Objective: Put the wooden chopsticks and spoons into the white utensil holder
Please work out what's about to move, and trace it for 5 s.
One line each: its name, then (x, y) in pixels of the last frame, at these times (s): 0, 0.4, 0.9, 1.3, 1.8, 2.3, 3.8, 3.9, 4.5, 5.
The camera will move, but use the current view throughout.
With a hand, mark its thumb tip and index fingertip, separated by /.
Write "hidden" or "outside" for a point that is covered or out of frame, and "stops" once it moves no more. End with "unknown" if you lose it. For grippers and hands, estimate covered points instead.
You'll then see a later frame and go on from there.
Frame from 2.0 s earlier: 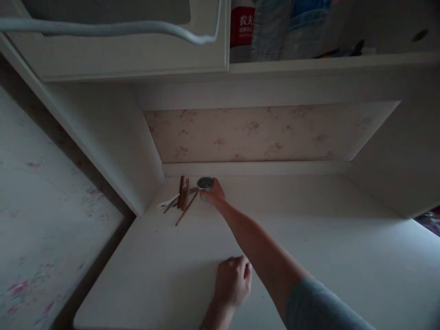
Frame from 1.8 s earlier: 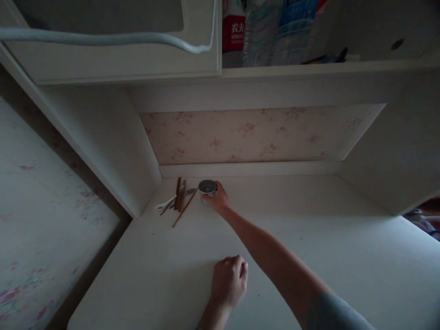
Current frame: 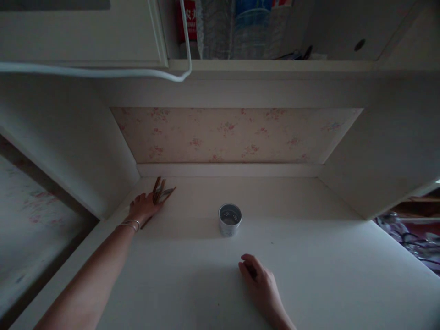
bunch of chopsticks and spoons: (157, 195) (157, 195) (172, 203) (191, 226) (196, 244) hidden hidden hidden hidden hidden
light wooden chopstick: hidden hidden hidden hidden (205, 251) (205, 251) (204, 194) (208, 189) (226, 195) (230, 197)
slim metal spoon: hidden hidden hidden hidden hidden (185, 228) hidden hidden (176, 239) (176, 239)
white ceramic spoon: (138, 207) (144, 206) (152, 204) (172, 224) (177, 225) (179, 217) hidden hidden (178, 225) (178, 225)
left hand: (164, 201)/(155, 198) (160, 201)/(153, 199) (171, 211)/(168, 207) (190, 237)/(188, 227) (188, 239)/(191, 236) (183, 228)/(186, 228) (211, 200)/(210, 201) (215, 193)/(214, 196) (229, 202)/(228, 207) (232, 206)/(229, 210)
right hand: (242, 264)/(241, 261) (240, 262)/(239, 260) (240, 264)/(239, 261) (240, 265)/(238, 264) (240, 267)/(238, 267) (236, 267)/(233, 268) (240, 271)/(235, 274) stops

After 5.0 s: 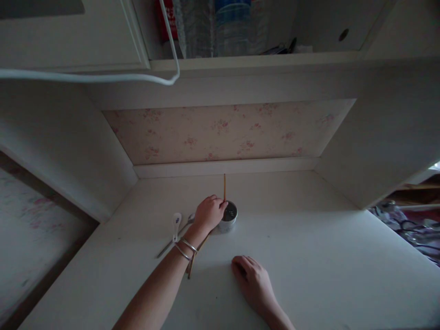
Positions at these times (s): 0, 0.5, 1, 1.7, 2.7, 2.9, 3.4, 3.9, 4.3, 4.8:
light wooden chopstick: (187, 247) (187, 247) (187, 247) (179, 235) (237, 176) (232, 182) (229, 189) (226, 193) stops
left hand: (227, 203)/(224, 207) (225, 204)/(222, 211) (194, 251)/(196, 262) (198, 278)/(197, 295) (208, 274)/(208, 287) stops
right hand: (235, 264)/(232, 267) (236, 264)/(232, 267) (220, 254)/(215, 259) (192, 246)/(192, 239) (234, 190)/(236, 183) (234, 190)/(236, 183) (232, 196)/(230, 197) (230, 199)/(228, 198) (227, 198)/(226, 198) (226, 196)/(225, 198)

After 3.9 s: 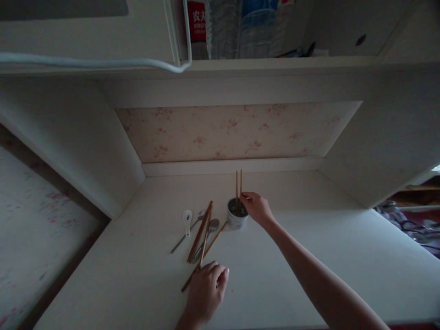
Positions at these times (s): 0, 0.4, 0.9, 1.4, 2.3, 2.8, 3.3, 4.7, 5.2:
light wooden chopstick: (206, 238) (206, 238) (206, 238) (206, 238) (209, 224) (208, 228) (223, 177) (230, 188) (232, 190)
left hand: (225, 271)/(225, 281) (225, 271)/(226, 281) (224, 271)/(226, 281) (225, 271)/(226, 281) (208, 236)/(209, 237) (209, 230)/(211, 225) (228, 183)/(226, 183) (234, 190)/(235, 196) (235, 190)/(235, 197)
right hand: (242, 196)/(239, 196) (240, 195)/(238, 195) (238, 193)/(236, 195) (238, 195)/(235, 197) (253, 244)/(248, 249) (254, 246)/(248, 252) stops

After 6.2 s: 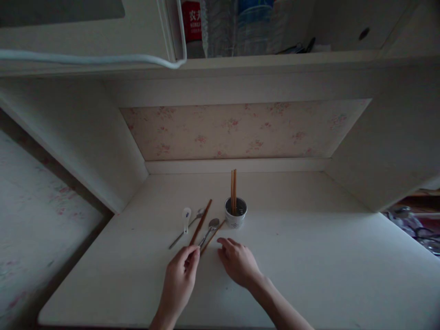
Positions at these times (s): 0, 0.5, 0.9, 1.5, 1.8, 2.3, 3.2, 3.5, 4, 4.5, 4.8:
light wooden chopstick: (208, 244) (210, 274) (220, 276) (263, 168) (243, 183) (239, 190) stops
left hand: (198, 252)/(202, 248) (196, 268)/(201, 264) (207, 265)/(211, 263) (207, 267)/(211, 265) (207, 266)/(212, 267) (208, 267)/(212, 268) (206, 264)/(211, 264) (194, 231)/(197, 232) (201, 223)/(202, 222) (209, 225)/(205, 228) (205, 228)/(203, 232)
right hand: (223, 248)/(218, 243) (214, 247)/(215, 252) (228, 260)/(223, 255) (266, 166)/(266, 162) (246, 180)/(246, 177) (241, 190)/(238, 189) (249, 194)/(248, 192) (256, 229)/(252, 231) (252, 244)/(246, 244) stops

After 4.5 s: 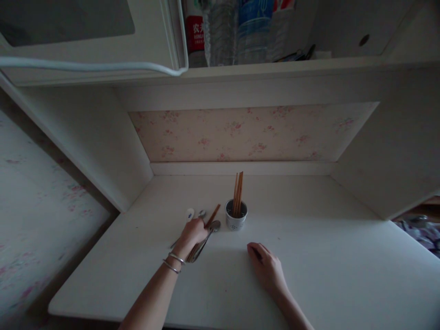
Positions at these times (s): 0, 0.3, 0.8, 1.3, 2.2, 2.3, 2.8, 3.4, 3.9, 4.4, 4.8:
brown wooden chopstick: (206, 228) (206, 229) (206, 193) (228, 184) (233, 191) stops
brown wooden chopstick: (207, 229) (207, 229) (207, 229) (207, 229) (207, 229) (207, 229) (207, 229) (207, 229) (198, 231) (193, 234) (203, 242)
left hand: (210, 227)/(206, 229) (207, 229)/(204, 233) (208, 198)/(209, 191) (229, 190)/(230, 192) (236, 192)/(236, 197) (235, 192)/(235, 197) (235, 195)/(235, 199) (218, 202)/(219, 200) (190, 253)/(194, 254) (176, 262)/(184, 259) (191, 276)/(194, 279)
right hand: (252, 248)/(247, 249) (251, 248)/(247, 249) (251, 248)/(247, 249) (251, 248)/(247, 249) (252, 248)/(247, 250) (252, 248)/(247, 250) (252, 248)/(247, 250) (251, 249)/(246, 251) (222, 253)/(218, 256) (211, 255)/(206, 260) (209, 241)/(206, 237)

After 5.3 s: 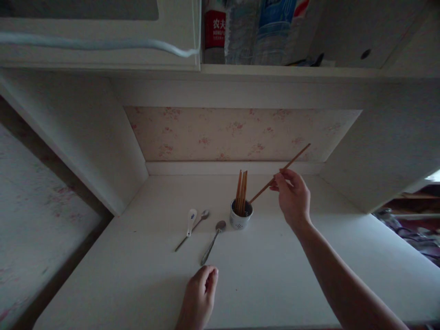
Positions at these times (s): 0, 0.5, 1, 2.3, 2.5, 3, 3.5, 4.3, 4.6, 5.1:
brown wooden chopstick: (280, 173) (251, 187) (248, 192) stops
large metal spoon: (214, 240) (214, 240) (214, 240) (213, 230) (218, 216) (233, 191) (236, 197) stops
left hand: (216, 271)/(219, 277) (217, 274)/(219, 281) (217, 275)/(220, 282) (212, 233)/(214, 238) (222, 216)/(220, 217) (236, 187)/(234, 188) (237, 200)/(237, 201) (235, 218)/(233, 224) (229, 256)/(225, 272) (228, 265)/(226, 279)
right hand: (278, 175)/(279, 171) (251, 193)/(250, 192) (250, 194)/(247, 196) (260, 246)/(255, 247) (260, 247)/(255, 247) (260, 246)/(255, 247) (260, 246)/(255, 248) (259, 247)/(255, 249) (254, 248)/(250, 250) (204, 229)/(200, 234)

